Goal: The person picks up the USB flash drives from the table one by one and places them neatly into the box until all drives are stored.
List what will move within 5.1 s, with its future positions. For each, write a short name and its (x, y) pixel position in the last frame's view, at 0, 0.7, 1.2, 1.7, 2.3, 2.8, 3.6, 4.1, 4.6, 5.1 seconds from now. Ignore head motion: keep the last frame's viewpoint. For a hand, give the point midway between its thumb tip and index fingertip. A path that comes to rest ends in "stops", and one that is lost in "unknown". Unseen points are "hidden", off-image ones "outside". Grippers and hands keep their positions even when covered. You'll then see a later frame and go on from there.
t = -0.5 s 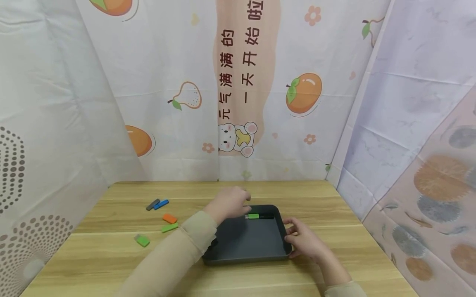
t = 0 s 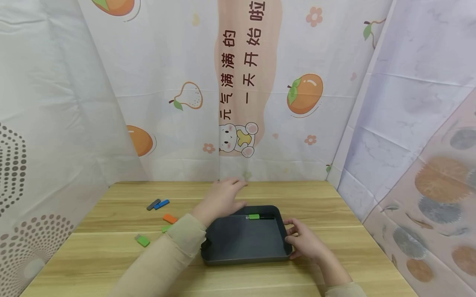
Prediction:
left hand: (246, 195) (211, 186) (184, 185) (165, 186) (153, 190) (149, 205) (147, 210) stops

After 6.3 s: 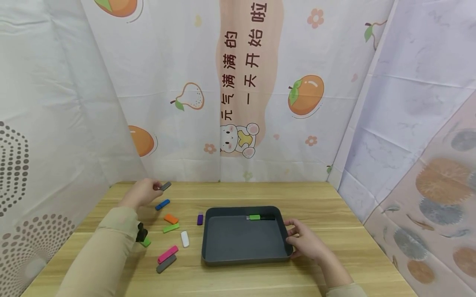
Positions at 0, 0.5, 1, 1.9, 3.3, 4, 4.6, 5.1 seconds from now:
gray USB flash drive: (164, 187) (175, 182) (188, 180) (216, 183) (233, 195) (237, 202) (240, 209) (241, 214)
left hand: (158, 192) (169, 187) (181, 186) (209, 189) (228, 200) (231, 206) (232, 214) (233, 218)

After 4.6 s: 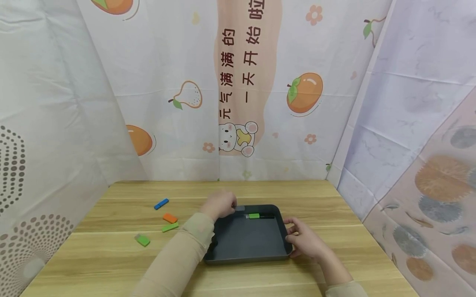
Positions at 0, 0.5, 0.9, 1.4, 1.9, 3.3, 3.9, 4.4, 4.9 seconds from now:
left hand: (231, 213) (232, 217) (231, 216) (232, 216) (233, 216) (237, 209) (226, 198) (213, 191) (195, 190)

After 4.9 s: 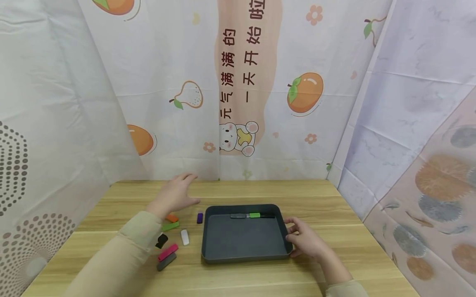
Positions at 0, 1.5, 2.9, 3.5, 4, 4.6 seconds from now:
blue USB flash drive: (162, 203) (162, 203) (165, 201) (165, 202) (162, 203) (170, 193)
left hand: (196, 189) (161, 199) (158, 212) (153, 213) (149, 214) (162, 202)

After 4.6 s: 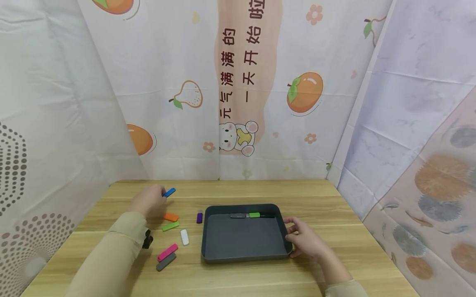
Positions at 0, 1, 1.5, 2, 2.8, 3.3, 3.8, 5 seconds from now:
blue USB flash drive: (170, 193) (194, 189) (204, 192) (212, 198) (217, 206) (220, 212) (220, 215) (224, 216)
left hand: (161, 202) (187, 196) (197, 199) (205, 203) (209, 210) (211, 216) stops

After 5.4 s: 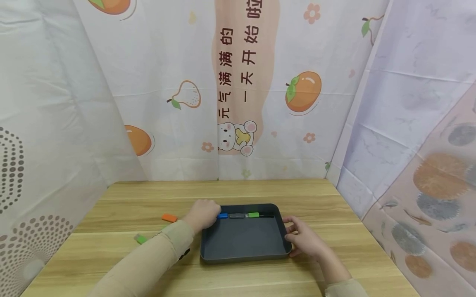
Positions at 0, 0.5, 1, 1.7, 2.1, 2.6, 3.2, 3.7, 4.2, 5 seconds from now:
left hand: (210, 218) (214, 214) (212, 203) (198, 198) (186, 199) (176, 207) (161, 217) (152, 228) (139, 240) (134, 243)

